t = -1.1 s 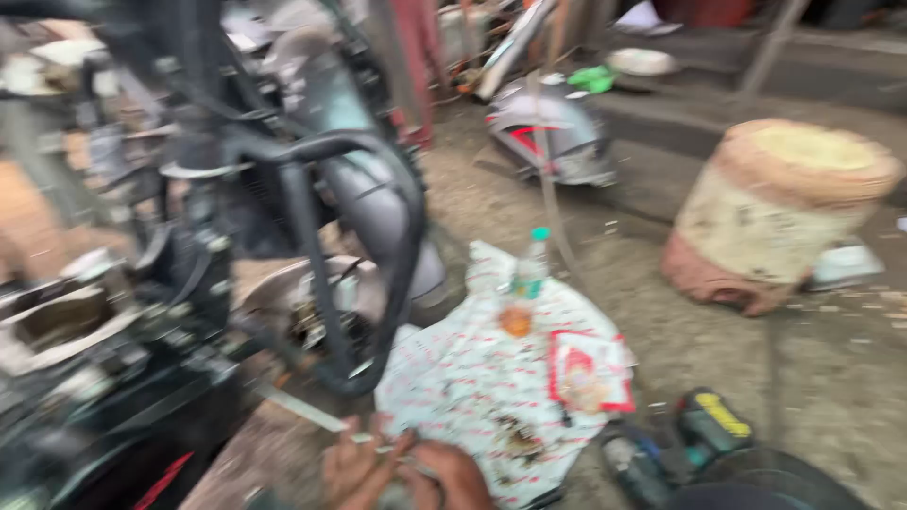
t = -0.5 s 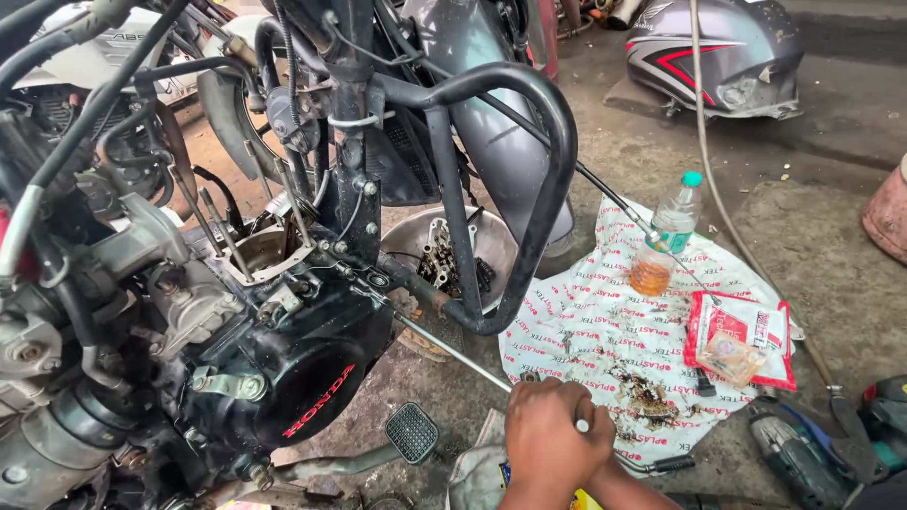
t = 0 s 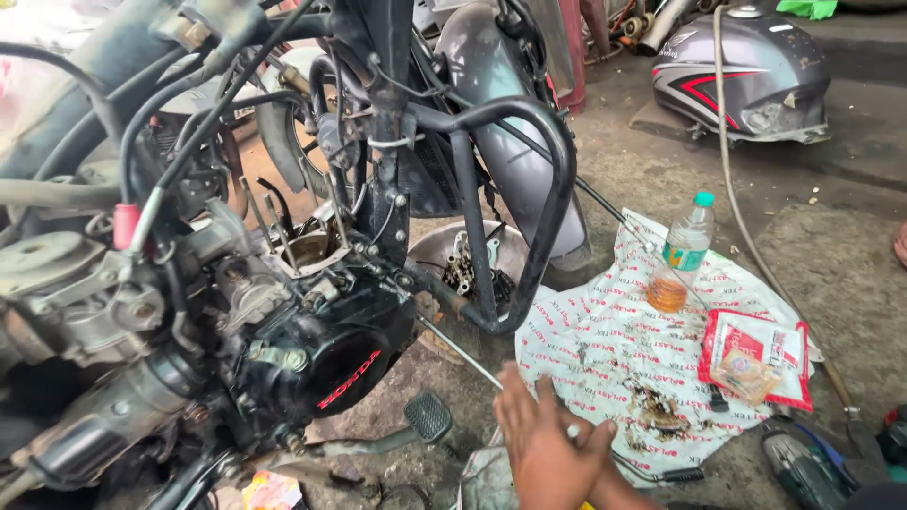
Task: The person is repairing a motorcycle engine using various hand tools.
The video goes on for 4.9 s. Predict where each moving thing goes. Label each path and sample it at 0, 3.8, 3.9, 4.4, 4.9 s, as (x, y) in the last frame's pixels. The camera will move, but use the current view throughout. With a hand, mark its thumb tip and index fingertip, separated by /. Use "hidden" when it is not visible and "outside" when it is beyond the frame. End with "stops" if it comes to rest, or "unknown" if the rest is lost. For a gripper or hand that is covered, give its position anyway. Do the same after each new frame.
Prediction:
long steel T-handle socket wrench: (486, 374) (485, 406) (485, 408) (501, 420) (510, 423)
left hand: (608, 423)/(544, 378) (488, 409)/(491, 396) stops

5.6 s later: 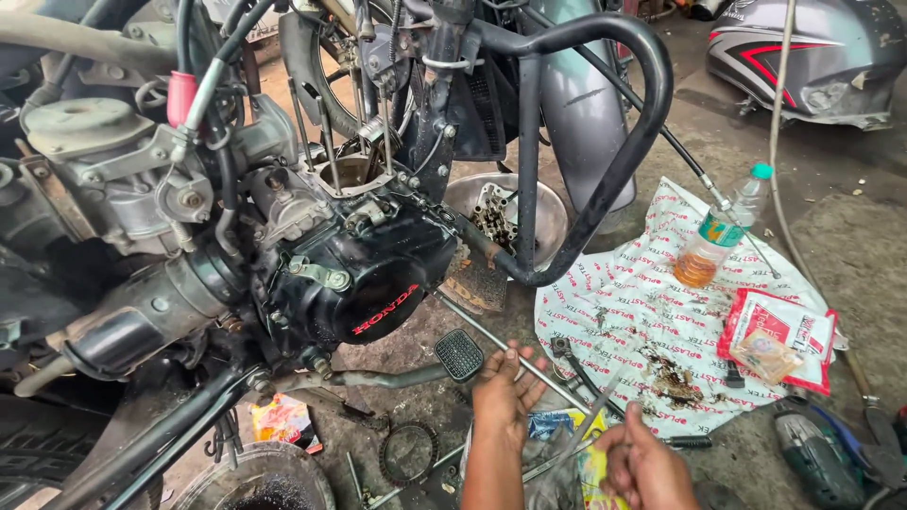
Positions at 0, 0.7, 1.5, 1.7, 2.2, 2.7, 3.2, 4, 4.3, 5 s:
long steel T-handle socket wrench: (530, 367) (530, 367) (524, 377) (523, 376) (509, 358) (502, 370) (512, 374) stops
left hand: (512, 351)/(514, 343) (503, 353)/(496, 337) (501, 352)/(492, 341) (500, 349)/(491, 337) (518, 369)/(497, 345) (611, 421)/(582, 401) (609, 410)/(583, 397) (602, 397)/(584, 412) (596, 406)/(587, 411) (593, 424)/(595, 416)
right hand: (640, 407)/(608, 438) (599, 437)/(596, 434) (601, 413)/(584, 453) (611, 417)/(616, 408) (537, 411)/(547, 379) (536, 424)/(540, 404) (554, 447)/(547, 435) (532, 424)/(539, 407) (536, 422)/(538, 410) (547, 430)/(542, 422)

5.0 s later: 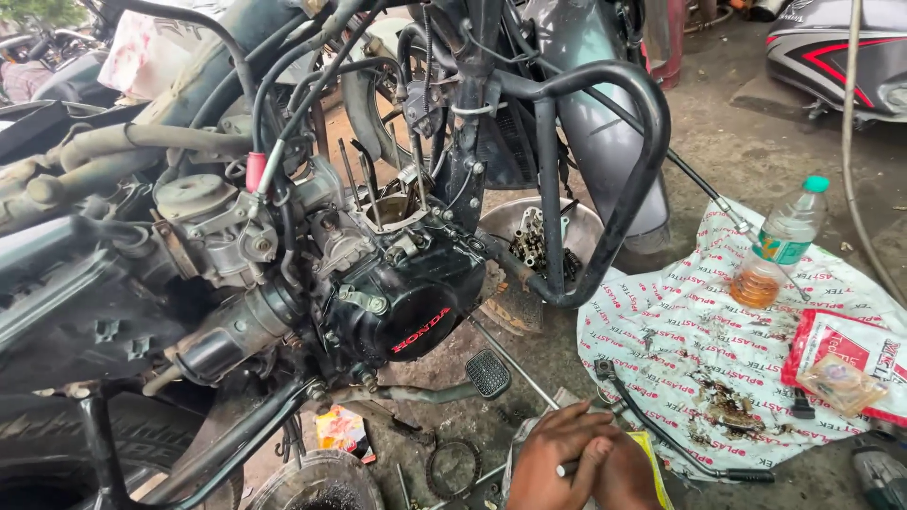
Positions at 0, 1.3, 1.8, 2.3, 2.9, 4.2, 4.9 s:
long steel T-handle socket wrench: (536, 387) (539, 378) (559, 353) (463, 404) (410, 420) (413, 467) (393, 463)
left hand: (609, 439)/(615, 432) (637, 423)/(624, 416) (646, 439)/(597, 380) (580, 506)/(503, 403) (477, 493)/(439, 430) outside/(412, 469) outside/(411, 483)
right hand: (579, 446)/(575, 439) (592, 447)/(609, 429) (609, 412)/(616, 392) (519, 439)/(517, 416) (460, 475)/(451, 431) outside/(442, 488) outside/(442, 506)

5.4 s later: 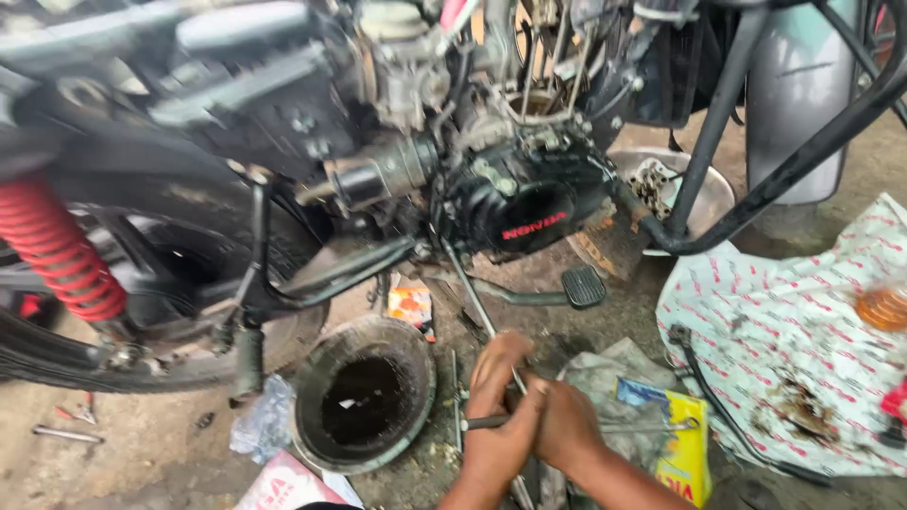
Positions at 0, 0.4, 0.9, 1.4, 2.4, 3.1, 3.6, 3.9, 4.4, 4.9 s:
long steel T-handle socket wrench: (489, 326) (502, 359) (516, 344) (495, 338) (496, 347) (512, 366) (519, 347) (519, 346) (511, 343) (515, 352)
left hand: (539, 389)/(523, 353) (552, 418)/(494, 365) (555, 414)/(508, 352) (532, 376)/(502, 335) (530, 425)/(495, 371) (517, 441)/(507, 381) (527, 354)/(534, 356) (525, 345)/(532, 349) (511, 331)/(514, 339) (524, 373)/(541, 373)
right hand: (508, 401)/(518, 391) (517, 409)/(527, 403) (532, 390)/(535, 380) (522, 384)/(519, 371) (513, 413)/(514, 381) (505, 404)/(505, 405) (593, 419)/(614, 415) unknown

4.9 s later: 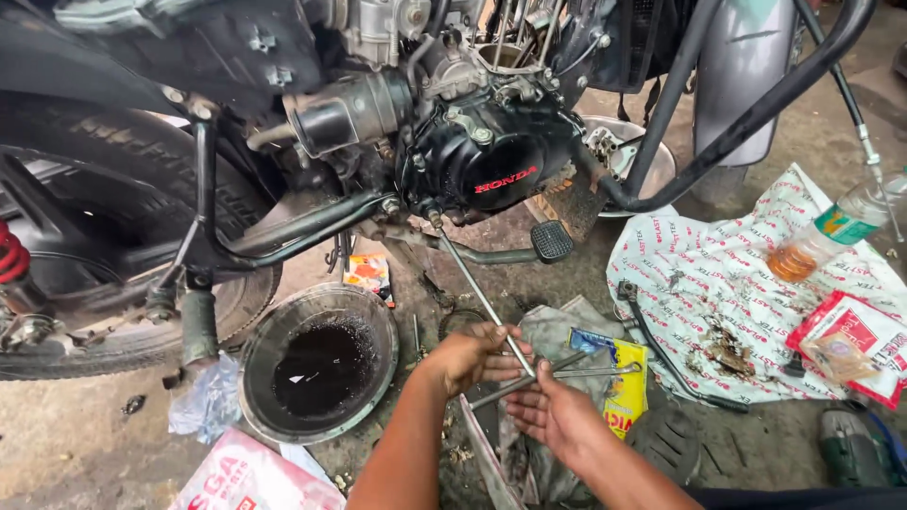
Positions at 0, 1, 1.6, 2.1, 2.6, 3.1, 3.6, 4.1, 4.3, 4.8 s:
long steel T-handle socket wrench: (492, 313) (481, 315) (476, 317) (467, 316) (477, 317) (482, 315) (476, 310) (463, 307) (466, 303) (474, 300)
left hand: (501, 333)/(518, 333) (486, 312)/(491, 321) (480, 308)/(483, 317) (478, 311)/(476, 319) (479, 308)/(482, 313) (483, 301)/(488, 309) (480, 303)/(487, 312) (482, 323)/(472, 335) (496, 362)/(473, 406) (512, 350)/(479, 375)
right hand: (544, 364)/(521, 388) (527, 394)/(538, 371) (553, 377)/(542, 388) (548, 377)/(512, 384) (542, 392)/(524, 403) (533, 388)/(509, 391) (508, 349)/(486, 348) (491, 357)/(473, 357) (492, 353)/(468, 354) (492, 341)/(466, 333)

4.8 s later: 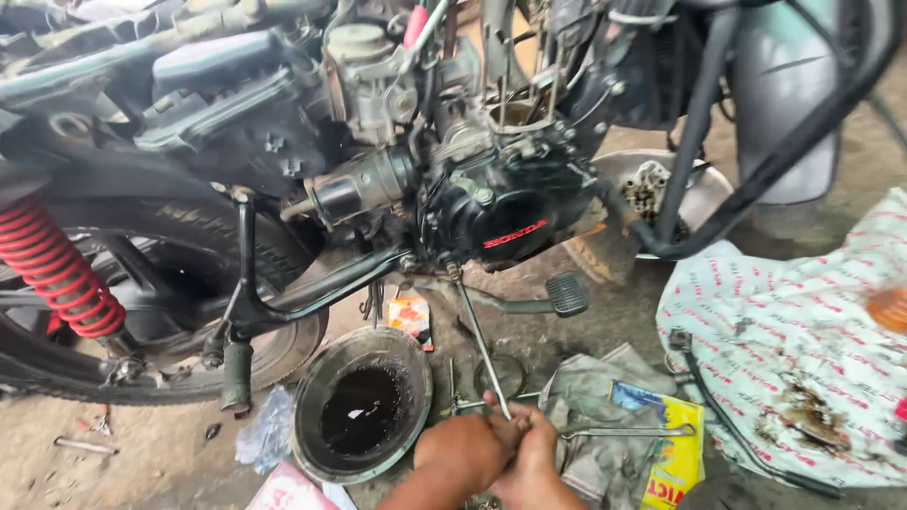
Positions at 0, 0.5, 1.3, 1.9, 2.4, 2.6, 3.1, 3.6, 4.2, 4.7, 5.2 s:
long steel T-handle socket wrench: (489, 366) (500, 367) (496, 366) (492, 373) (494, 382) (504, 376) (534, 352) (523, 350) (524, 349) (554, 337) (558, 328)
left hand: (519, 423)/(493, 444) (525, 436)/(524, 452) (508, 436)/(518, 426) (513, 441)/(497, 454) (523, 439)/(505, 471) (529, 435)/(523, 442) (549, 402)/(544, 377) (525, 390)/(533, 375) (529, 389)/(533, 368) (568, 394)/(572, 366) (573, 369)/(577, 357)
right hand: (512, 405)/(486, 396) (524, 414)/(514, 402) (508, 401)/(499, 394) (519, 415)/(502, 433) (520, 419)/(504, 434) (541, 416)/(517, 427) (563, 414)/(558, 409) (539, 407)/(542, 398) (540, 408)/(543, 381) (589, 389)/(587, 366) (597, 374)/(599, 352)

